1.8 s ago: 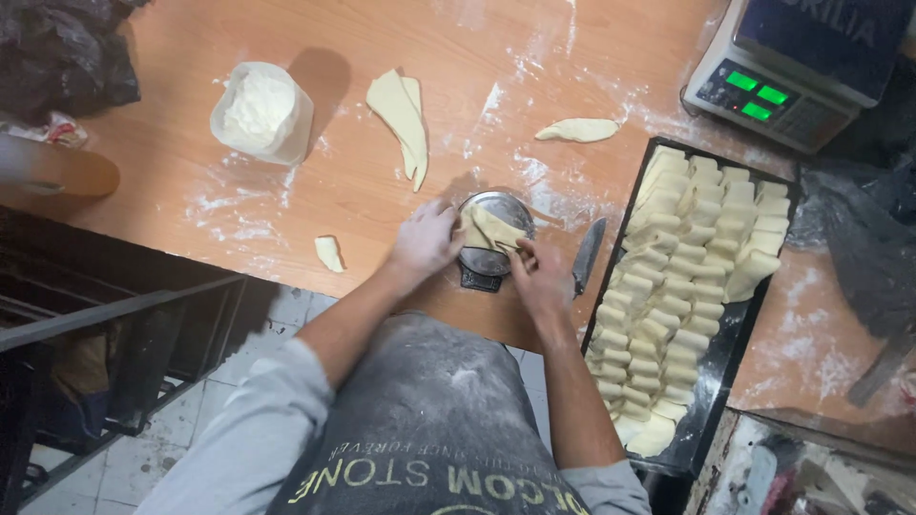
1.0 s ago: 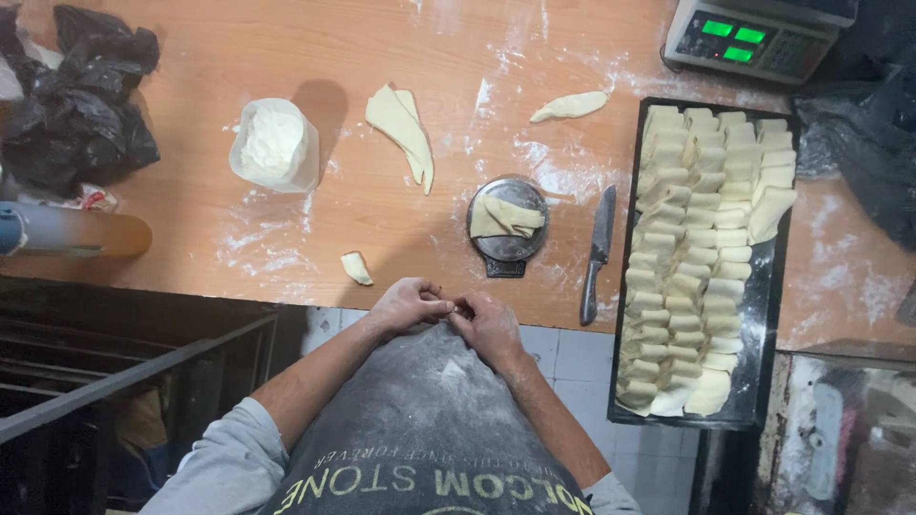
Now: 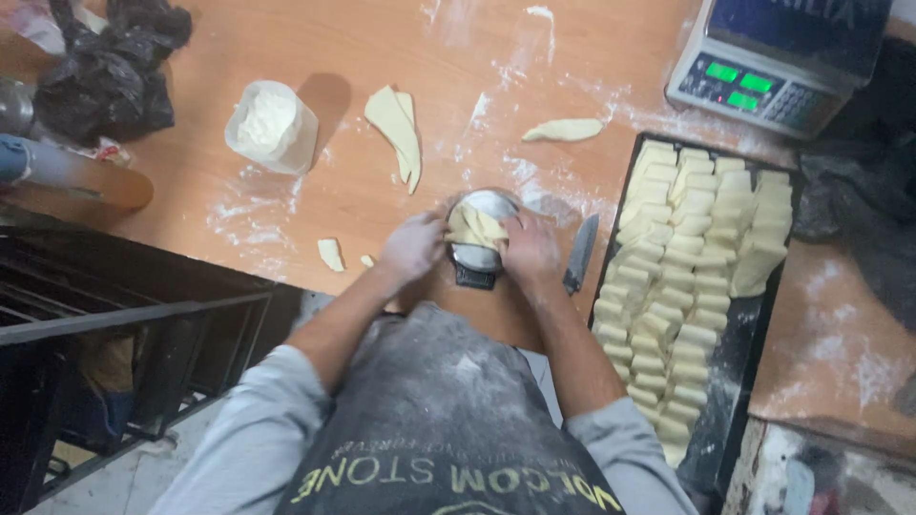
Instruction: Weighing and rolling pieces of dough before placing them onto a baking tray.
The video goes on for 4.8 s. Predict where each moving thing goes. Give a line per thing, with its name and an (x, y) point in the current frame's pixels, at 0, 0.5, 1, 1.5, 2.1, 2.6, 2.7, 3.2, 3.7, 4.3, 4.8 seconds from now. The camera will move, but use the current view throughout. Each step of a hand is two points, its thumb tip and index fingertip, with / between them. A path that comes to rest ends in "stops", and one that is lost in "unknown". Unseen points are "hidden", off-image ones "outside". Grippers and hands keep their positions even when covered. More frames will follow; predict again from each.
triangular dough piece: (477, 229) (503, 248) (491, 247) (481, 250) (553, 244) (740, 301) (744, 322) (743, 290) stops
triangular dough piece: (392, 126) (392, 126) (392, 126) (392, 126) (392, 126) (392, 126) (392, 126) (392, 126) (380, 120) (367, 110) (353, 148)
left hand: (442, 246)/(446, 232) (480, 248)/(478, 238) (468, 256)/(472, 223) (443, 228)/(450, 214) (555, 218)/(547, 208) (790, 271)/(789, 250) (790, 298)/(795, 269) (671, 238)/(686, 217) (374, 99)/(354, 76) (337, 88)/(344, 70) (346, 127)/(352, 125)
right hand: (497, 246)/(504, 226) (536, 274)/(541, 266) (527, 285)/(525, 278) (525, 282)/(531, 277) (597, 263)/(600, 256) (792, 304)/(799, 292) (792, 331)/(797, 329) (776, 307)/(784, 302) (571, 249)/(580, 244) (430, 225)/(443, 206) (429, 223)/(445, 199)

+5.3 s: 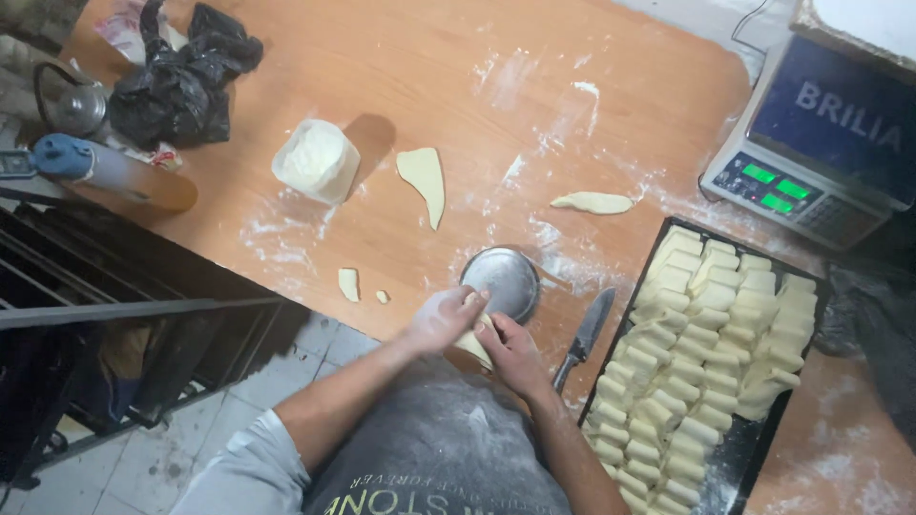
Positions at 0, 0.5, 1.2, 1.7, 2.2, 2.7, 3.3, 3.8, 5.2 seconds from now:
triangular dough piece: (474, 338) (538, 317) (494, 296) (494, 296) (494, 296) (494, 296) (506, 299) stops
small dough scrap: (348, 283) (348, 283) (348, 283) (348, 283) (378, 307) (452, 353) hidden hidden hidden
tiny dough bit: (382, 296) (382, 296) (382, 296) (382, 296) (382, 296) (382, 296) (382, 296) (382, 296) (527, 269)
left hand: (480, 318)/(490, 295) (517, 276)/(483, 256) (388, 316)/(396, 296) (443, 342)/(440, 319) (374, 316)/(369, 298) (441, 352)/(444, 355) (474, 318)/(465, 300) (437, 376)/(432, 366) (515, 278)/(510, 271)
right hand: (476, 328)/(470, 331) (600, 358)/(603, 368) (543, 334)/(556, 340) (469, 331)/(468, 325) (483, 331)/(488, 320) (435, 368)/(445, 348) (518, 341)/(529, 321) (538, 403)/(542, 394) (533, 409)/(541, 399)

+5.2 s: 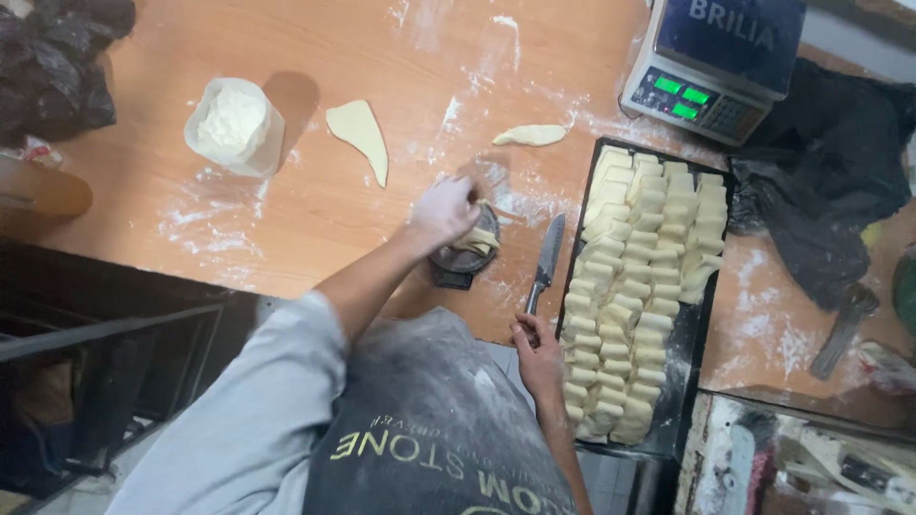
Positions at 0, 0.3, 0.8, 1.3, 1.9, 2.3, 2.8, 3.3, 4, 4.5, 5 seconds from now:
triangular dough piece: (477, 240) (477, 240) (477, 240) (477, 240) (460, 225) (476, 231) (464, 224) (464, 224) (474, 234) stops
small dough scrap: hidden hidden (410, 313) (381, 303) (334, 253) stops
left hand: (479, 207)/(472, 202) (398, 265)/(390, 260) (407, 316)/(408, 291) (382, 301)/(383, 299) (456, 249)/(466, 238) (452, 253)/(466, 220) (410, 285)/(406, 284) (345, 245)/(338, 239) (450, 235)/(452, 227) (447, 241)/(460, 225) (451, 243)/(457, 211)
right hand: (515, 331)/(520, 322) (489, 323)/(491, 315) (411, 319)/(414, 302) (409, 319)/(416, 306) (470, 239)/(475, 241) (473, 280)/(474, 278) (466, 322)/(474, 313) (485, 317)/(491, 310) (495, 247)/(502, 240) (515, 265)/(516, 252) (507, 274)/(507, 268)

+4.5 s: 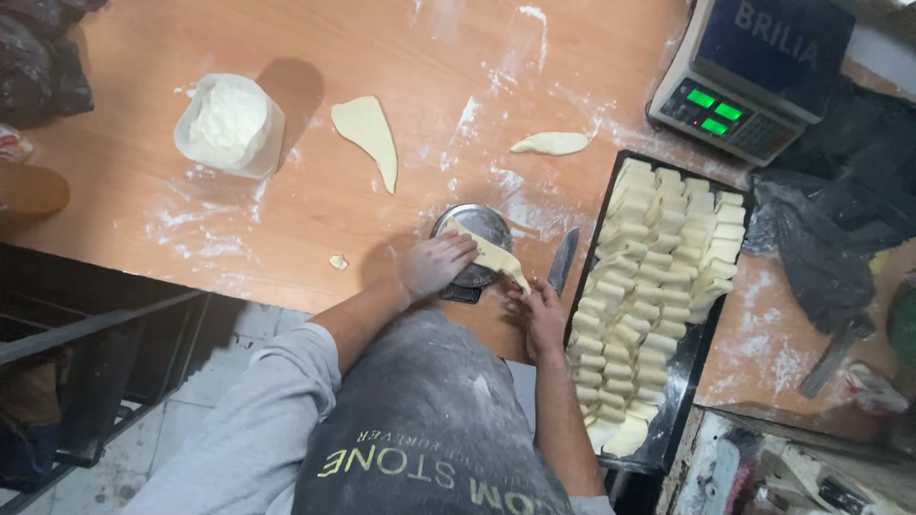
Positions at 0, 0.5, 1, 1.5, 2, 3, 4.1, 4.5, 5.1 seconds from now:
triangular dough piece: (490, 253) (490, 257) (482, 251) (492, 261) (530, 252) (724, 333) hidden hidden hidden
triangular dough piece: (366, 133) (366, 133) (366, 133) (366, 133) (366, 133) (366, 133) (412, 178) (417, 259) (447, 269)
left hand: (459, 266)/(474, 250) (464, 271)/(472, 236) (455, 244)/(464, 209) (460, 248)/(468, 220) (516, 240)/(508, 225) (734, 328)/(755, 311) (413, 187)/(412, 169) (445, 229)/(428, 238) (450, 196)/(437, 204)
right hand: (527, 292)/(529, 276) (518, 298)/(518, 289) (526, 297)/(523, 288) (536, 294)/(531, 287) (590, 285)/(583, 276) (712, 353)/(734, 356) (466, 255)/(491, 219) (420, 259)/(410, 256) (463, 323)/(460, 323)

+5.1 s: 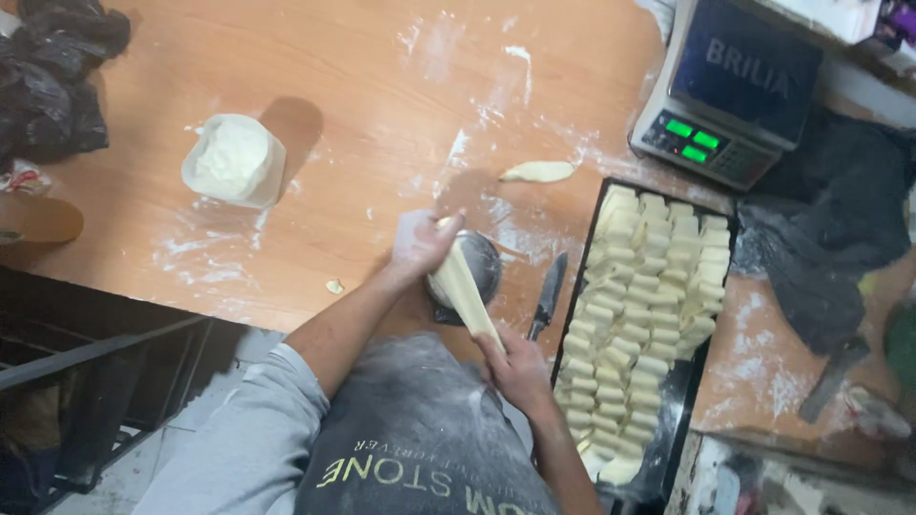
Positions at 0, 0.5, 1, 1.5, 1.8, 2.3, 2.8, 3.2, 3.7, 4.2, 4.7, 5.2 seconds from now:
triangular dough piece: (461, 285) (494, 282) (480, 272) stops
small dough scrap: (334, 286) (334, 286) (377, 303) (423, 320) (477, 296) hidden hidden hidden hidden hidden hidden hidden
long narrow dough strip: (540, 172) (540, 172) (540, 172) (540, 172) (540, 172) (540, 172) (553, 166) (465, 258) (395, 343) (417, 370) (448, 380) (471, 422)
left hand: (465, 217)/(451, 224) (459, 243)/(441, 255) (385, 273)/(382, 264) (422, 323)/(420, 310) (414, 328)/(416, 307) (381, 331)/(377, 320) (406, 337)/(398, 323) (465, 278)/(460, 241) (392, 358)/(398, 341) (415, 377)/(413, 361) (450, 382)/(444, 374) (474, 422)/(477, 410)
right hand: (479, 336)/(475, 336) (567, 312)/(570, 323) (530, 301)/(547, 309) (454, 347)/(456, 340) (470, 307)/(470, 303) (551, 232)/(553, 221) (554, 180)/(556, 167) (466, 266)/(468, 246) (493, 284)/(494, 265) (413, 388)/(416, 358) (453, 394)/(459, 372) (491, 347)/(493, 330)

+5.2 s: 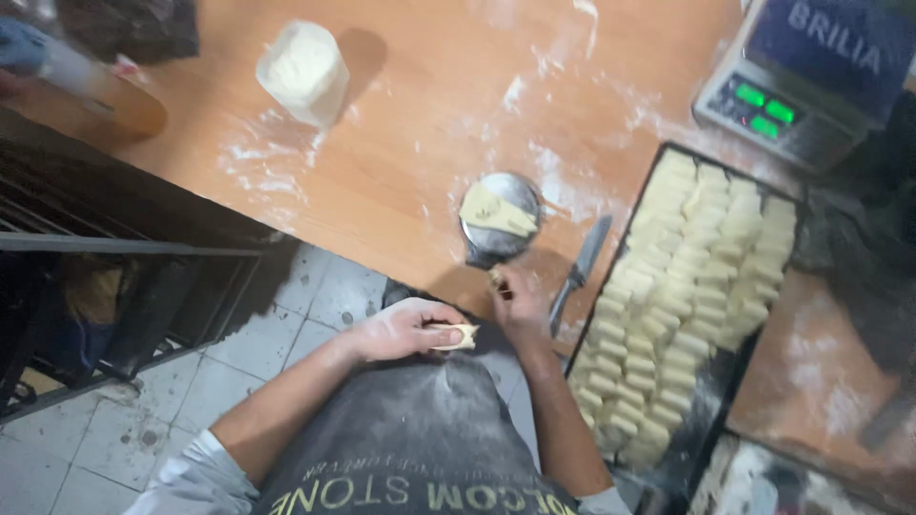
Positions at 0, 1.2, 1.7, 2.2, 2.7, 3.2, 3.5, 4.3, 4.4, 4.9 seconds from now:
triangular dough piece: (497, 212) (497, 212) (497, 212) (497, 212) (490, 210) (491, 193) (494, 204) (513, 232) stops
long narrow dough strip: (455, 336) (478, 325) (484, 330) (371, 220) stops
left hand: (459, 340)/(467, 334) (476, 332)/(468, 320) (482, 341)/(475, 328) (422, 231)/(425, 218) (476, 221)/(486, 217) (471, 242)/(488, 206) (479, 238)/(493, 203) (492, 250)/(505, 219) (498, 254)/(511, 231) (492, 228)/(508, 204)
right hand: (495, 286)/(500, 270) (481, 335)/(485, 324) (486, 341)/(489, 330) (499, 257)/(508, 251) (501, 221)/(503, 212) (498, 231)/(500, 206) (491, 246)/(498, 209) (529, 258)/(546, 237) (523, 253)/(542, 237) (578, 268)/(581, 263)

